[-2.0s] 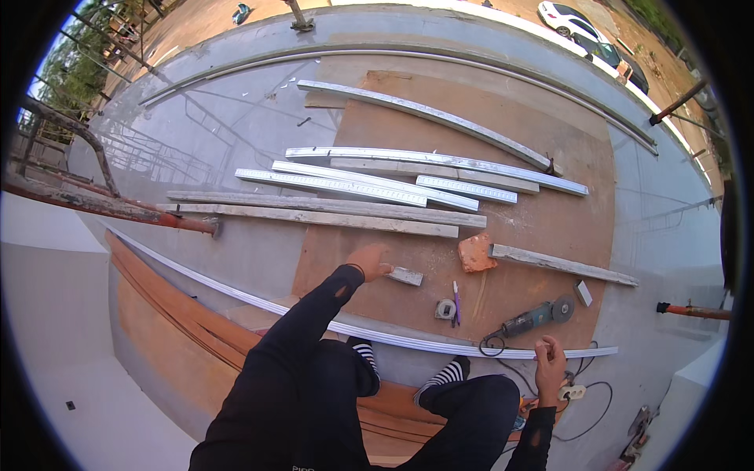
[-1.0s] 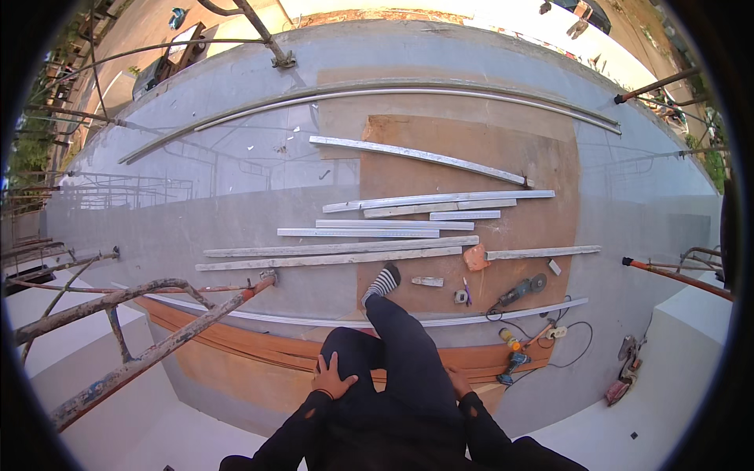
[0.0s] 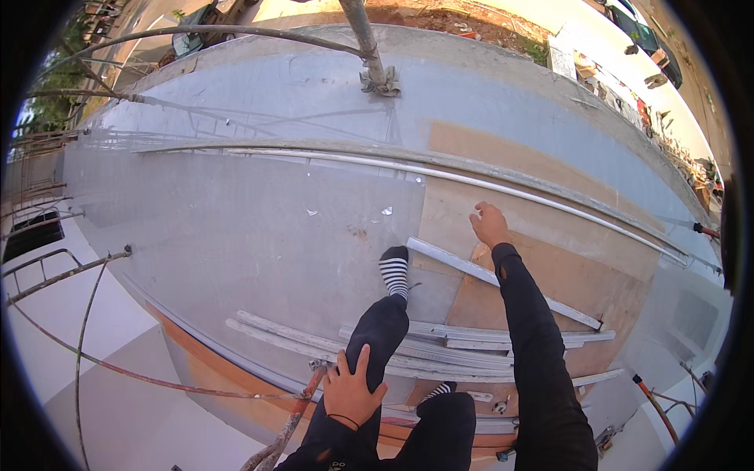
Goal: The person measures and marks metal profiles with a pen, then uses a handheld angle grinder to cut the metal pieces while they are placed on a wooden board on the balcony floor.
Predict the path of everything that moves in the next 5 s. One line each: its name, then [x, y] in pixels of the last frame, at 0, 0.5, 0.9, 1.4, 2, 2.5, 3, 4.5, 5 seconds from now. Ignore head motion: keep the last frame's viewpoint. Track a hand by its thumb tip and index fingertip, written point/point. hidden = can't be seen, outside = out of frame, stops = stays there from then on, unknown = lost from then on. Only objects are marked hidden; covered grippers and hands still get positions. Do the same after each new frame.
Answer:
long grey metal tube: [442, 162] [421, 158] [393, 201] [367, 417] outside [550, 466] [559, 453] [528, 378] [518, 381]
left hand: [386, 388]/[364, 348] [374, 355]/[356, 317] [375, 371]/[358, 338] [377, 387]/[362, 371] outside outside/[342, 468] outside/[349, 466] [487, 374]/[471, 360] [451, 381]/[453, 360]
right hand: [472, 217]/[478, 208] [465, 175]/[468, 157] [447, 207]/[456, 207] [445, 417]/[471, 394] [465, 467]/[481, 456] [463, 466]/[478, 460] [485, 458]/[497, 455] [533, 374]/[540, 355] [548, 371]/[552, 364]

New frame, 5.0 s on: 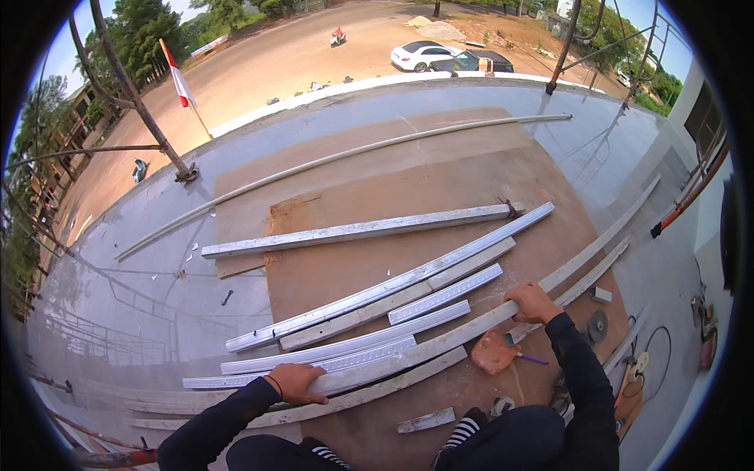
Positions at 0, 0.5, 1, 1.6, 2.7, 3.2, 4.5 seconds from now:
long grey metal tube: [442, 344] [384, 352] [380, 354] [416, 345] [446, 318] [453, 310] [495, 290]
left hand: [329, 404]/[322, 376] [392, 372]/[380, 353] [323, 393]/[309, 372] [382, 368]/[369, 352] [311, 415]/[297, 402] [315, 373]/[304, 351] [341, 354]/[335, 334]
right hand: [514, 318]/[508, 304] [465, 344]/[445, 324] [518, 314]/[511, 300] [460, 340]/[443, 322] [493, 311]/[487, 293] [483, 313]/[481, 291] [519, 320]/[514, 305]

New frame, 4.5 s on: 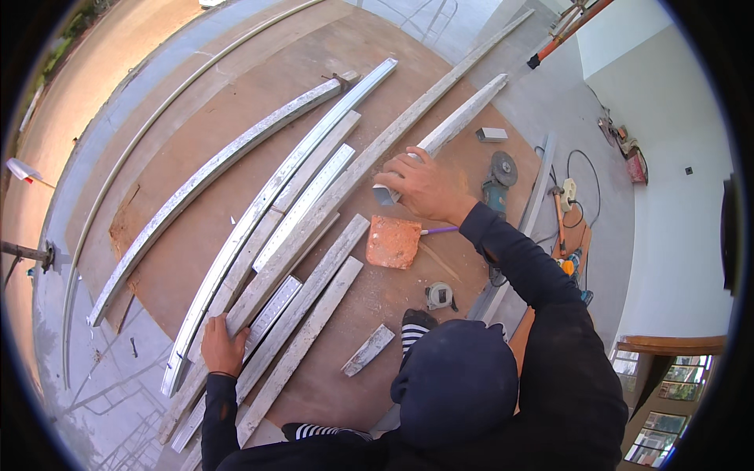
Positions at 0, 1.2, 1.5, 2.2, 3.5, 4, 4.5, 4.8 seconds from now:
long grey metal tube: [353, 174] [345, 191] [345, 192] [301, 248] [321, 219] stops
medium-length stained grey metal tube: [300, 341] [300, 341] [300, 341] [300, 341] [215, 356] [197, 314] [229, 300] [230, 293]
short grey metal tube: [448, 130] [218, 95] stops
orange brick piece: [392, 241] [387, 244] [397, 205] [396, 171] stops
left hand: [244, 333]/[225, 318] [227, 360]/[210, 346] [243, 348]/[225, 330] [255, 328]/[230, 309] [210, 410]/[175, 390] [232, 305]/[201, 301] [230, 332]/[205, 324] [233, 332]/[209, 318]
right hand: [396, 196]/[379, 183] [395, 277]/[394, 222] [403, 228]/[415, 183] [323, 352]/[301, 340] [378, 176]/[352, 151] [340, 174]/[311, 154] [334, 190]/[309, 173] [333, 196]/[307, 179]

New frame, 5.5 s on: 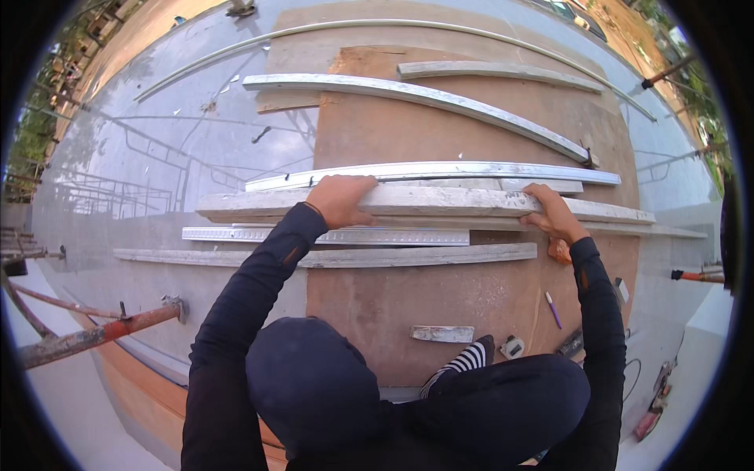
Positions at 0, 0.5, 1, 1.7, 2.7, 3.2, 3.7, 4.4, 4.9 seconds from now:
medium-length stained grey metal tube: [395, 200] [389, 197] [381, 190] [391, 196] [322, 236] [326, 233] [393, 223] [387, 228] [385, 221]
purple marker pen: [553, 310] [553, 310] [553, 310] [553, 310] [553, 310] [553, 310] [553, 310] [553, 310] [586, 268]
left hand: [373, 220]/[370, 187] [350, 225]/[340, 197] [340, 218]/[330, 196] [326, 227]/[316, 205] [350, 245]/[352, 230] [311, 246]/[307, 227] [318, 270]/[330, 221] [325, 263]/[332, 229] [348, 252]/[352, 228]
right hand: [525, 221]/[526, 195] [508, 222]/[507, 198] [507, 224]/[503, 199] [506, 223]/[506, 213] [508, 262]/[501, 229] [536, 248]/[535, 232] [338, 243]/[340, 239] [550, 310]/[552, 307] [573, 266]/[574, 260]

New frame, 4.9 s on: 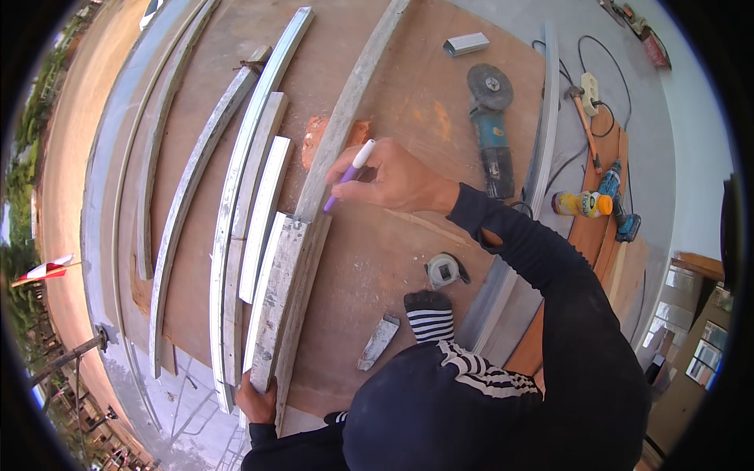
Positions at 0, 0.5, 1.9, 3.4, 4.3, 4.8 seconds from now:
medium-length stained grey metal tube: [267, 324] [267, 326] [215, 314] [204, 341] stops
purple marker pen: [349, 175] [313, 197] [390, 224] [372, 245] stops
teal angle grinder: [491, 133] [491, 133] [491, 133] [493, 130] [429, 170] [417, 168]
left hand: [272, 381]/[254, 372] [273, 384]/[255, 374] [238, 370]/[213, 360] [329, 311]/[309, 294] [478, 282]/[445, 209] [448, 264]/[423, 213]
right hand: [343, 191]/[337, 181] [302, 210]/[302, 204] [382, 235]/[397, 229] [477, 132]/[484, 136] [531, 120]/[423, 131] [474, 142]/[405, 153]

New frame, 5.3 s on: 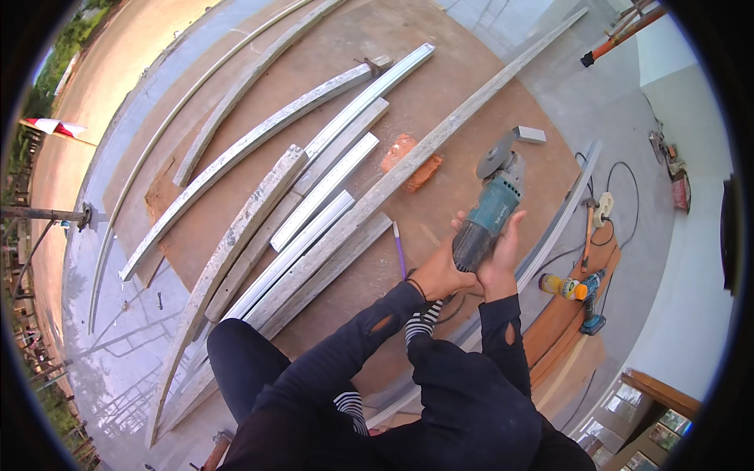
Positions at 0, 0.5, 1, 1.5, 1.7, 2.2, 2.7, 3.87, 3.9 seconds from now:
teal angle grinder: [491, 206] [503, 203] [495, 187] [459, 173] [449, 170] [442, 165] [440, 163] [450, 171] [450, 171]
left hand: [474, 278]/[458, 232] [360, 262]/[336, 220] [336, 252]/[312, 252] [341, 246]/[317, 239] stops
right hand: [525, 211]/[479, 208] [487, 227]/[484, 225] [487, 223]/[491, 209] [467, 209]/[469, 182] [459, 207]/[462, 179] [453, 200]/[456, 173] [452, 198]/[455, 171] [460, 207]/[463, 178] [460, 208]/[463, 179]

